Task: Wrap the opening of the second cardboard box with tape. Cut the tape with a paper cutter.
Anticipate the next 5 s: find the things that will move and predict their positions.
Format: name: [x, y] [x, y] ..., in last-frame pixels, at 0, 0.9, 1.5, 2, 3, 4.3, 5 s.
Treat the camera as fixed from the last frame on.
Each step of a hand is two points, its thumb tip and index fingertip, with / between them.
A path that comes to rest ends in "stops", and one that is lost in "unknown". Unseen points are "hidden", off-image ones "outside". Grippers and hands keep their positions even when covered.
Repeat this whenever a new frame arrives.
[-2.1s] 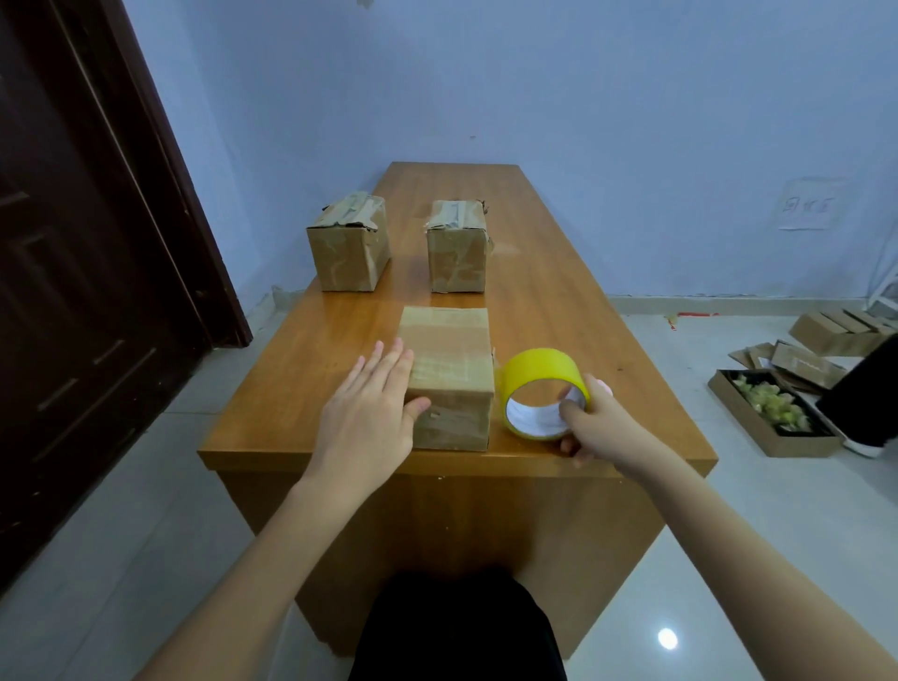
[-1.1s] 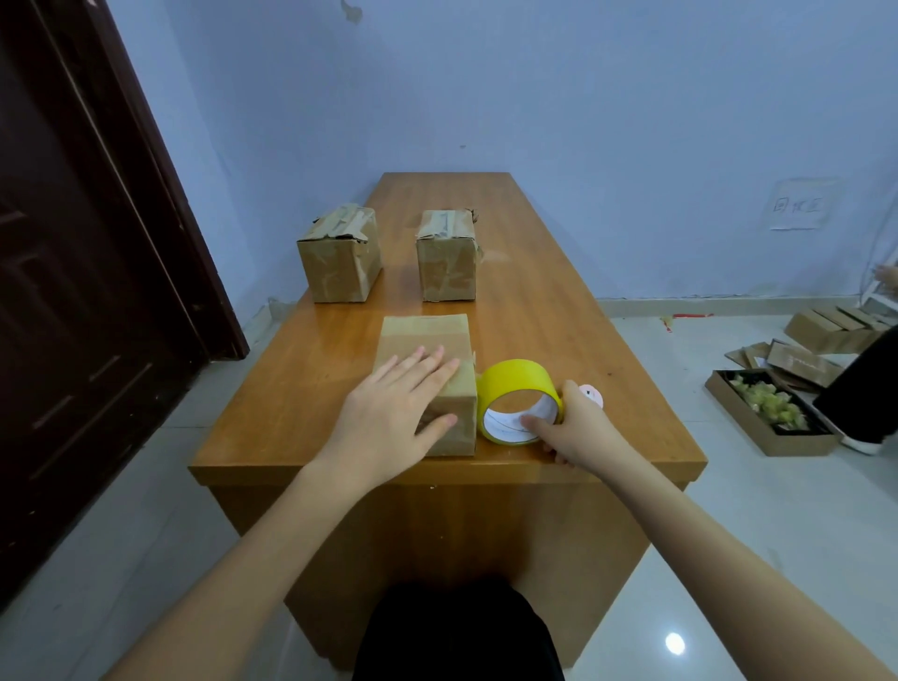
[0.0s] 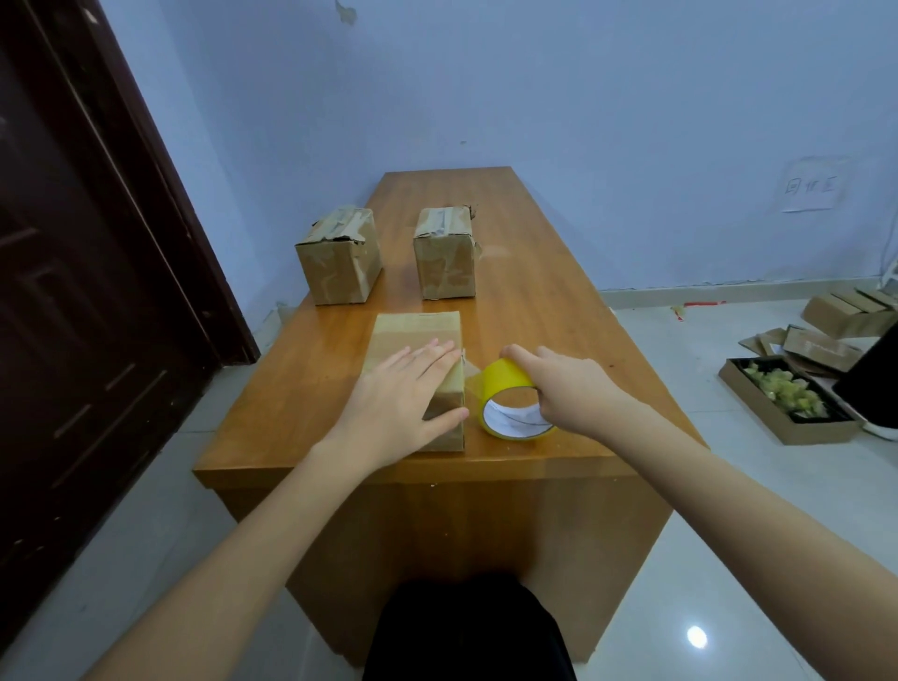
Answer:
yellow tape roll: [515, 399] [495, 399] stops
small pink oval paper cutter: [589, 390] [589, 390] [579, 389] [580, 367] [474, 344] [465, 367] [466, 384]
left hand: [470, 404]/[460, 337] [466, 410]/[466, 389] [465, 413]/[463, 339] [450, 410]/[454, 337] [449, 405]/[448, 333] [451, 403]/[452, 334] [449, 396]/[448, 330]
right hand: [546, 382]/[497, 346] [519, 402]/[501, 344] [569, 393]/[596, 391] [580, 375]/[582, 373] [472, 330]/[493, 356] [470, 346]/[470, 363] [466, 364]/[468, 371]

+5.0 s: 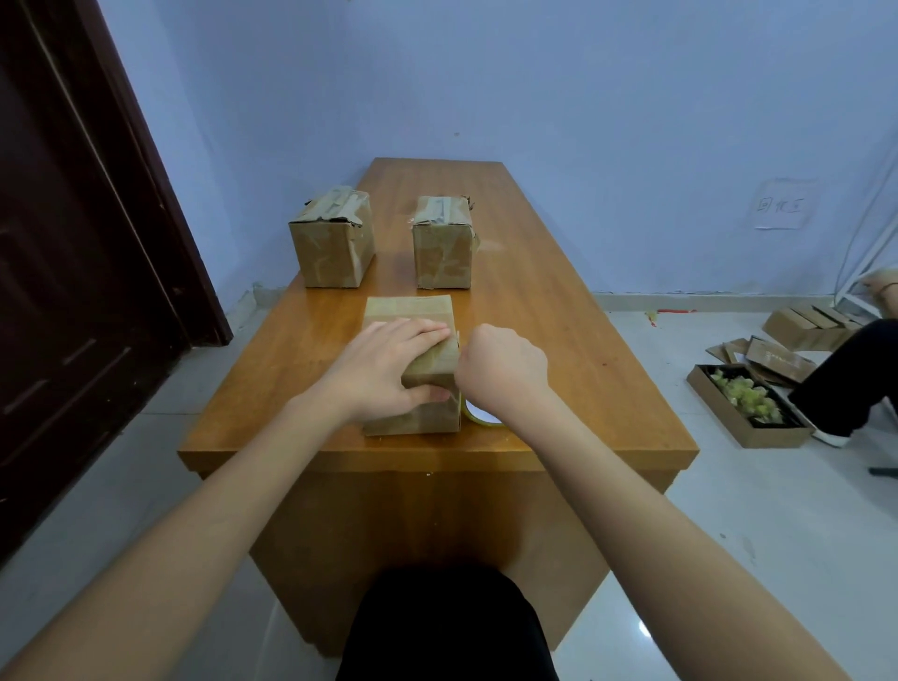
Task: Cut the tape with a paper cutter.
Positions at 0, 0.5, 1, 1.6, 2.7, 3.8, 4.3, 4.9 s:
yellow tape roll: [485, 407] [485, 407] [485, 407] [485, 407] [485, 407] [553, 399] [619, 366] [630, 381]
small pink oval paper cutter: [473, 374] [474, 387] [535, 308] [570, 333] hidden [575, 396] stops
right hand: [472, 354]/[476, 361] [482, 367]/[472, 376] [529, 305]/[526, 300] [569, 327]/[562, 342] [485, 314]/[490, 281] [513, 347]/[509, 360] [619, 344]/[619, 344] [583, 367]/[582, 360]

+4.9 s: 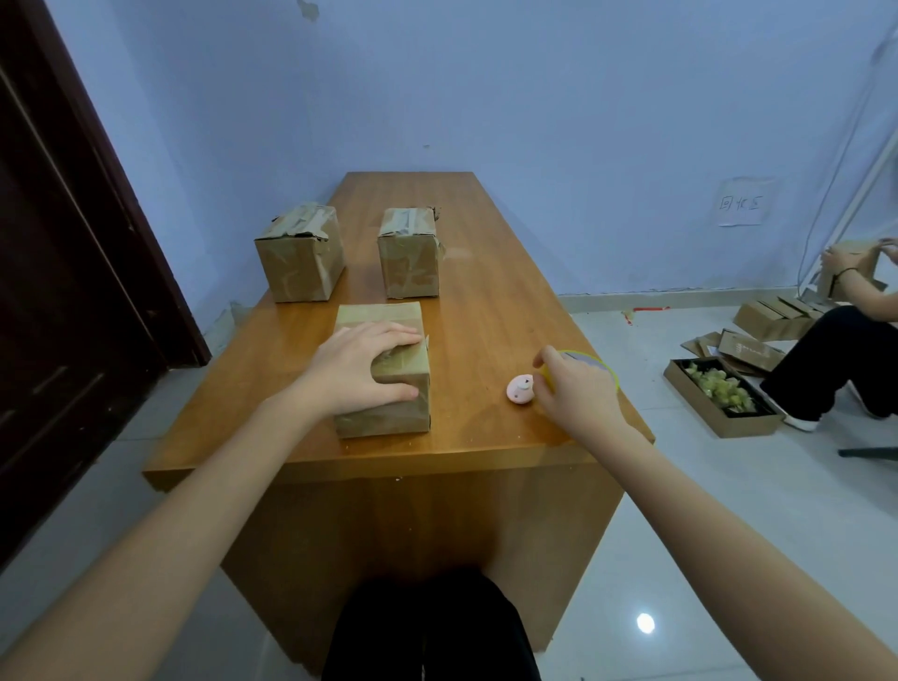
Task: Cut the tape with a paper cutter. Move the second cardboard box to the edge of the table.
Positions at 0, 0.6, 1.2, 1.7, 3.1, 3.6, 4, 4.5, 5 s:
small taped cardboard box: [380, 368] [380, 369] [373, 370] [383, 365] [431, 350] [508, 255] [512, 242] stops
left hand: [421, 384]/[423, 329] [422, 385]/[424, 328] [320, 332]/[324, 320] [320, 347]/[328, 347] [420, 299]/[404, 313] [506, 211]/[485, 237] [511, 215]/[492, 232] [505, 229]/[485, 227] [485, 185]/[469, 189]
right hand: [543, 366]/[543, 360] [538, 377]/[539, 367] [405, 356]/[417, 324] [418, 352]/[434, 332] [451, 305]/[462, 319] [520, 216]/[521, 230] [521, 216]/[522, 235] [524, 227]/[529, 238] [512, 186]/[520, 201]

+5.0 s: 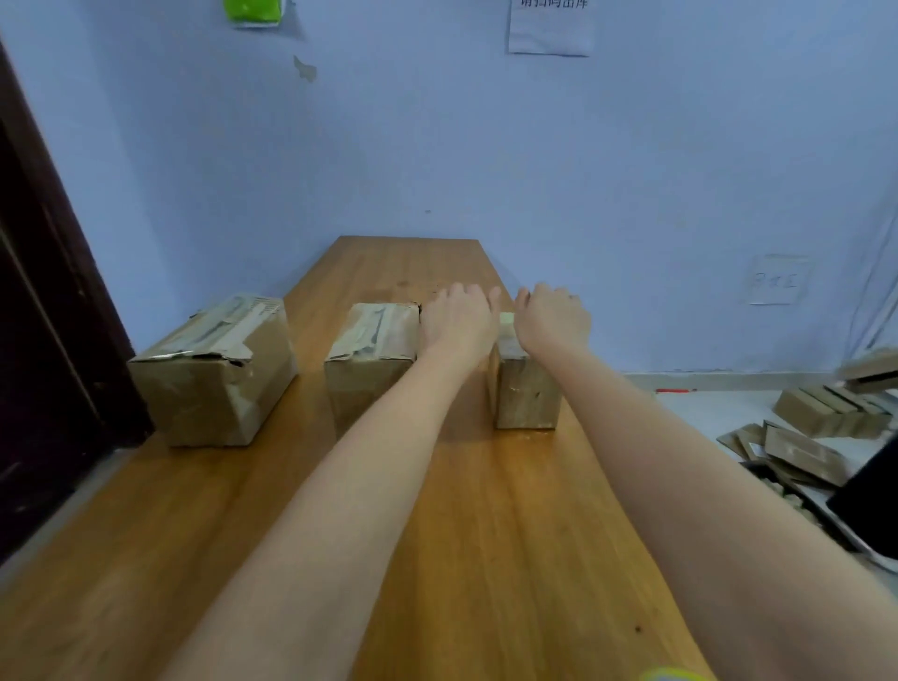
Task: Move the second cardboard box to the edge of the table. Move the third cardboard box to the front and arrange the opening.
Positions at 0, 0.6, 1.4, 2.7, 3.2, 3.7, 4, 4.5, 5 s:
cardboard box with torn flaps: [372, 362] [378, 375] [306, 544] outside outside outside outside outside outside
left hand: [490, 286]/[466, 287] [363, 332]/[341, 333] [259, 405]/[244, 391] outside/[230, 671] outside outside outside outside outside
right hand: [530, 285]/[540, 304] [406, 331]/[427, 335] [363, 423]/[403, 428] outside/[320, 622] outside outside outside outside outside

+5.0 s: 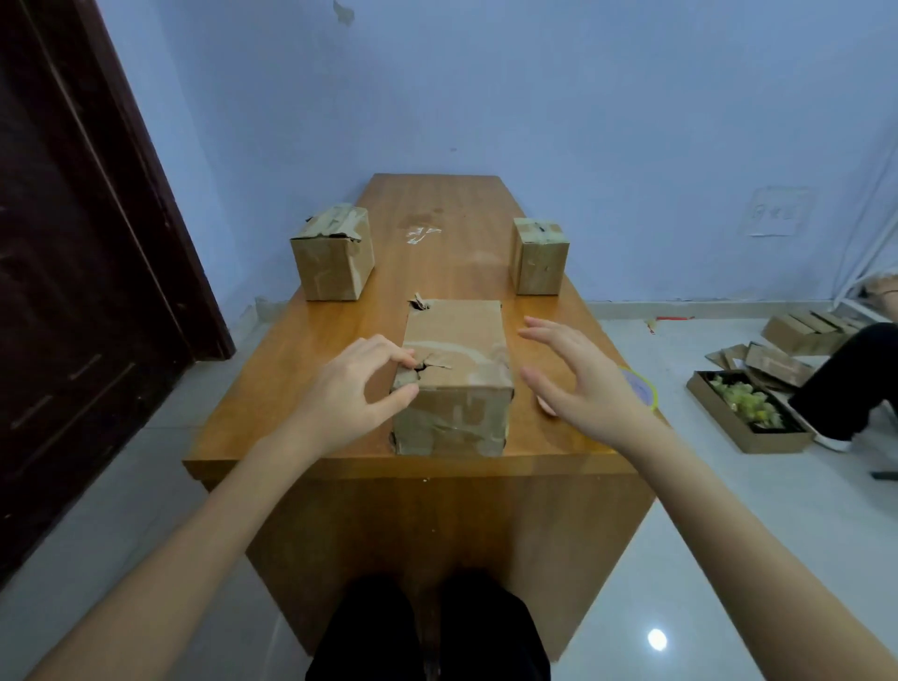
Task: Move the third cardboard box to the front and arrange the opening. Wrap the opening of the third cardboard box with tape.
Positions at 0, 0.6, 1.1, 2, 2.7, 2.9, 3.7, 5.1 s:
yellow tape roll: [638, 393] [626, 394] [585, 345] [476, 316] [443, 306] [431, 297] [456, 322] [461, 320]
left hand: [416, 381]/[417, 366] [434, 387]/[425, 362] [512, 339]/[498, 298] [431, 295]/[435, 305] [398, 300]/[414, 318] [388, 298]/[401, 314] [383, 337]/[380, 362] [445, 374]/[424, 338]
right hand: [520, 367]/[517, 329] [596, 410]/[640, 356] [557, 371]/[585, 300] [462, 316]/[501, 269] [470, 315]/[481, 311] [483, 313]/[479, 287] [513, 299]/[458, 253] [484, 326]/[477, 297]

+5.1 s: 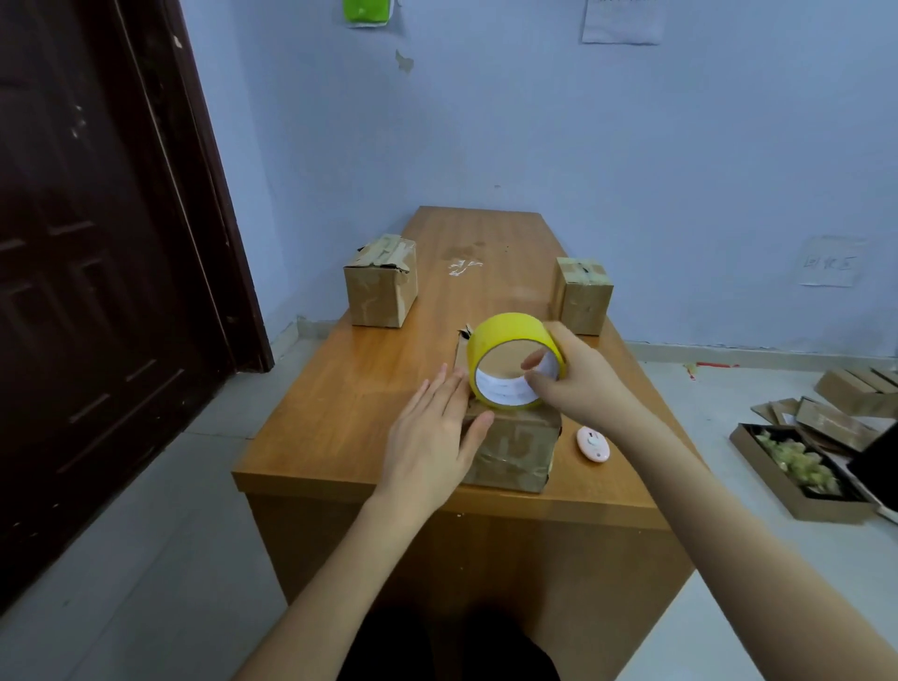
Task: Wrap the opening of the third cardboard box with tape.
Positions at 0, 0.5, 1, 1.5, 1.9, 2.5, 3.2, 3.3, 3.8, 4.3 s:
cardboard box with torn flaps: [505, 417] [509, 415] [508, 411] [509, 411] [510, 409] [508, 407] [508, 403] [506, 405] [506, 406] [490, 392]
yellow tape roll: [514, 361] [557, 367] [553, 367] [552, 368] [591, 376] [607, 389] [610, 411] [610, 407] [608, 420] [579, 370]
left hand: [489, 410]/[469, 372] [492, 414]/[471, 368] [538, 428]/[502, 371] [528, 434]/[500, 389] [528, 434]/[500, 387] [533, 432]/[504, 383] [575, 433]/[562, 363] [574, 435]/[563, 366] [582, 453]/[553, 362] [562, 415]/[512, 344]
right hand: [529, 365]/[524, 336] [586, 360]/[580, 360] [579, 362]/[572, 357] [579, 369]/[570, 366] [614, 372]/[610, 367] [602, 404]/[595, 400] [604, 425]/[591, 422] [609, 419]/[598, 419] [595, 433]/[582, 433] [548, 385]/[550, 373]

